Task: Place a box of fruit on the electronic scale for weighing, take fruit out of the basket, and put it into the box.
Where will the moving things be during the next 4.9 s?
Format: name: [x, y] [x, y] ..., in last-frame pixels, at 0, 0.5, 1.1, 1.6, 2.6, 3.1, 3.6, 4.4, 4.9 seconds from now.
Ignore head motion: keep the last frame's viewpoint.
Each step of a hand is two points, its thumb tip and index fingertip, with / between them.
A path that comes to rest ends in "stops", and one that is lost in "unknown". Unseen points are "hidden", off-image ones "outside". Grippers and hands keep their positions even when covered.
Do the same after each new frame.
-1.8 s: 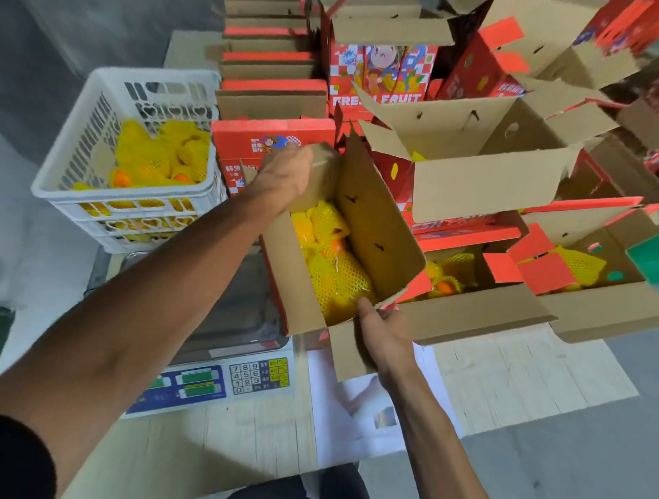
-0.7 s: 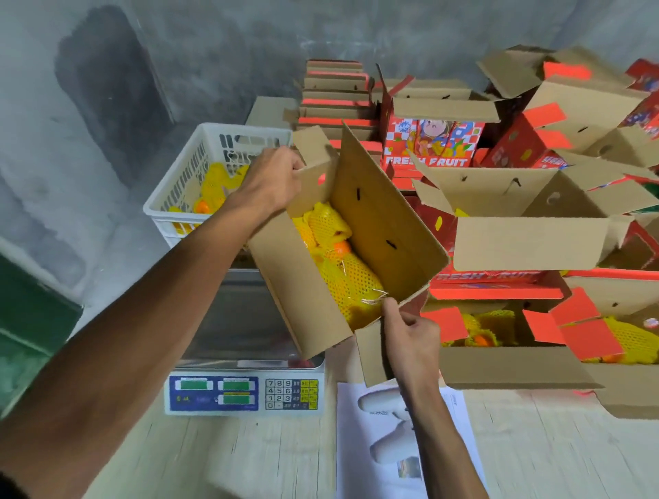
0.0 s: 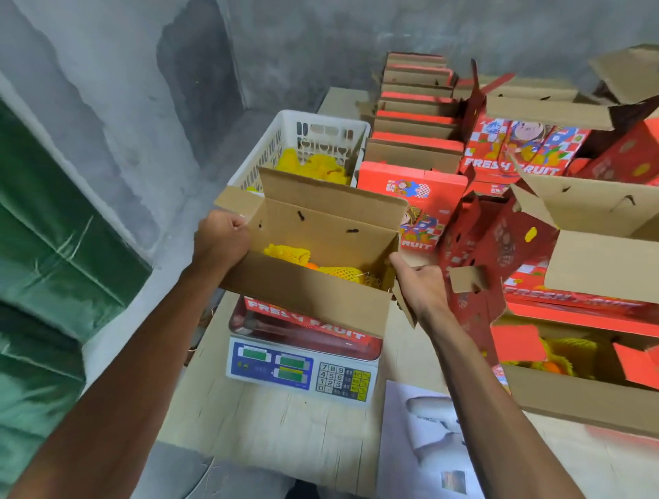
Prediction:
red cardboard fruit box: [314, 262] [313, 272] [319, 278] stops
left hand: [235, 234]/[235, 245] [241, 241]/[243, 255] [225, 358]/[244, 356] [163, 422]/[215, 412] [189, 207]/[200, 191] [268, 166]/[277, 165] [297, 211]/[299, 197] [296, 217]/[291, 202] [298, 211]/[292, 197]
right hand: [390, 256]/[394, 289] [383, 254]/[404, 294] [410, 364]/[372, 370] [369, 429]/[340, 417] [258, 211]/[276, 191] [308, 176]/[309, 179] [300, 187]/[309, 189] [297, 216]/[310, 199] [298, 211]/[314, 199]

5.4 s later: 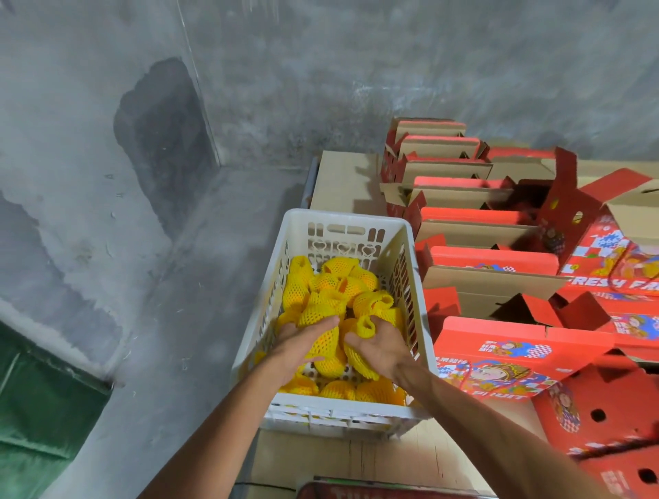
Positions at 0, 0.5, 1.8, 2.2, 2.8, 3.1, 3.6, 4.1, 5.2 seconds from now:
orange in yellow foam net: [319, 331] [315, 332] [209, 434] [216, 461] [219, 454] [217, 453] [225, 445] outside outside
orange in yellow foam net: [362, 348] [361, 325] [294, 390] [305, 409] [306, 408] [305, 408] [306, 404] [364, 409] outside
left hand: [339, 316]/[307, 316] [324, 312]/[338, 313] [197, 488]/[228, 391] outside/[239, 406] outside/[232, 417] outside/[234, 413] [208, 481]/[235, 408] outside/[330, 441] outside
right hand: [344, 333]/[359, 321] [346, 318]/[359, 304] [445, 399]/[519, 299] [424, 439]/[501, 311] [475, 405]/[522, 482] [408, 407]/[451, 411] [375, 479]/[486, 306] outside/[352, 402] outside

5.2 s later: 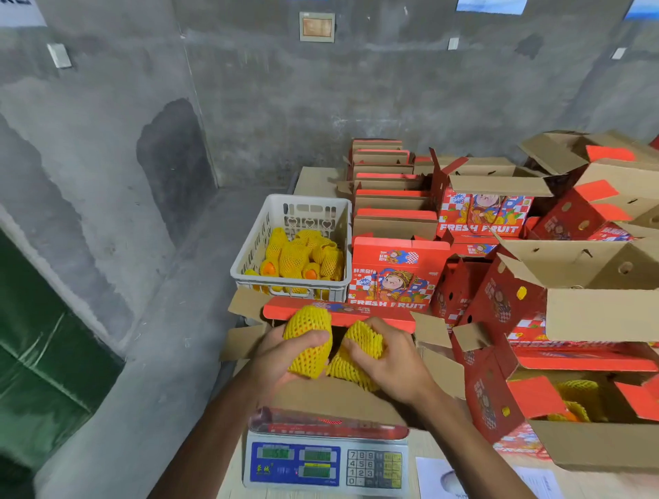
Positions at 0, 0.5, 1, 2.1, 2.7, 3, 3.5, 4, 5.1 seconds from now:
orange in yellow foam net: [308, 340] [313, 331] [308, 361] stops
orange in yellow foam net: [357, 353] [359, 333] [377, 349] stops
orange in yellow foam net: hidden hidden hidden [295, 262] [284, 227] [278, 235] [277, 263] [309, 330] [292, 325]
orange in yellow foam net: hidden hidden hidden [330, 260] [320, 233] [320, 241] [327, 269] [346, 332] [346, 345]
left hand: [333, 338]/[326, 326] [325, 354]/[311, 312] [295, 244]/[293, 249] [303, 273]/[291, 255] [280, 210]/[290, 222] [282, 222]/[291, 234] [287, 258]/[275, 244] [305, 357]/[311, 303] [281, 254]/[281, 249]
right hand: [347, 340]/[351, 334] [338, 337]/[356, 318] [316, 252]/[315, 253] [331, 268]/[322, 256] [302, 213]/[315, 229] [301, 215]/[313, 241] [298, 258]/[325, 255] [326, 351]/[347, 312] [307, 270]/[313, 267]

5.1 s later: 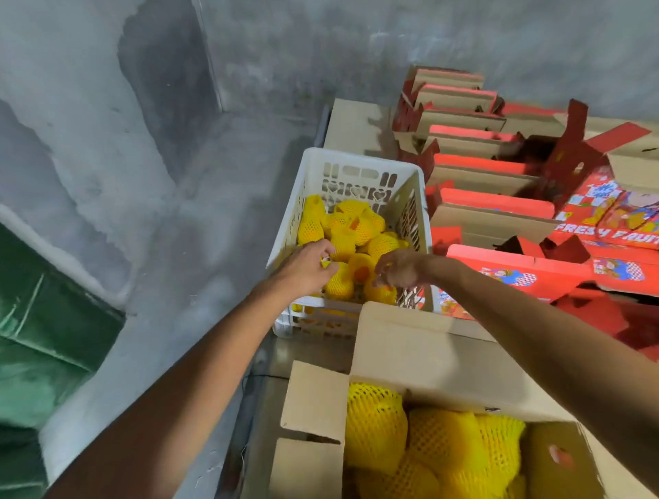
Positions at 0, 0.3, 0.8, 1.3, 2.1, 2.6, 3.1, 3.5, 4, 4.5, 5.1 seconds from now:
orange in yellow foam net: [339, 281] [339, 281] [342, 284] [345, 243] [406, 365] outside outside outside outside outside outside
orange in yellow foam net: [380, 291] [380, 291] [374, 290] [376, 249] [468, 362] outside outside outside outside outside outside
left hand: [338, 262]/[336, 251] [347, 284]/[342, 255] [350, 298]/[342, 269] [358, 233]/[351, 238] [450, 371]/[428, 338] outside/[437, 496] outside outside outside outside outside
right hand: [371, 285]/[376, 276] [369, 292]/[376, 277] [356, 297]/[371, 286] [360, 231]/[368, 235] [448, 337]/[452, 352] outside outside outside outside/[554, 487] outside/[569, 486] outside

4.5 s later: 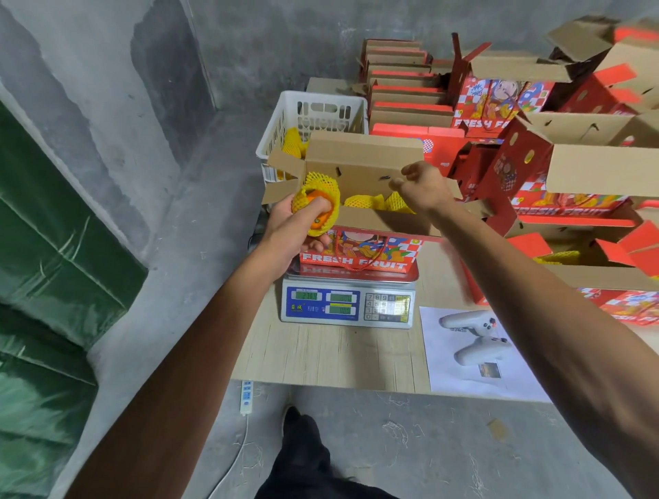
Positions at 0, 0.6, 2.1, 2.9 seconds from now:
orange in yellow foam net: [315, 209] [317, 207] [309, 155] hidden
left hand: [330, 204]/[325, 208] [332, 200]/[327, 205] [319, 147]/[307, 139] [268, 158]/[287, 164]
right hand: [391, 177]/[403, 171] [388, 185]/[386, 181] [350, 126]/[349, 133] [411, 152]/[429, 175]

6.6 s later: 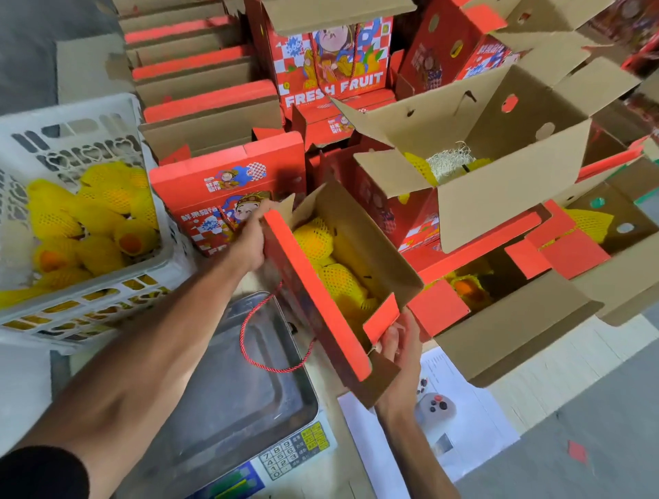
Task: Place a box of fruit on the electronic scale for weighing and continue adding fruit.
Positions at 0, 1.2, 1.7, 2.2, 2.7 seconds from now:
red cardboard fruit box: [468, 159] [478, 172] [470, 170] [473, 89] [121, 259]
left hand: [273, 215]/[275, 227] [387, 198]/[386, 187] [380, 181]/[373, 186] [345, 119]/[385, 119] outside
right hand: [401, 325]/[406, 306] [602, 170]/[594, 170] [590, 110]/[538, 136] outside/[584, 63] [311, 161]/[286, 210]

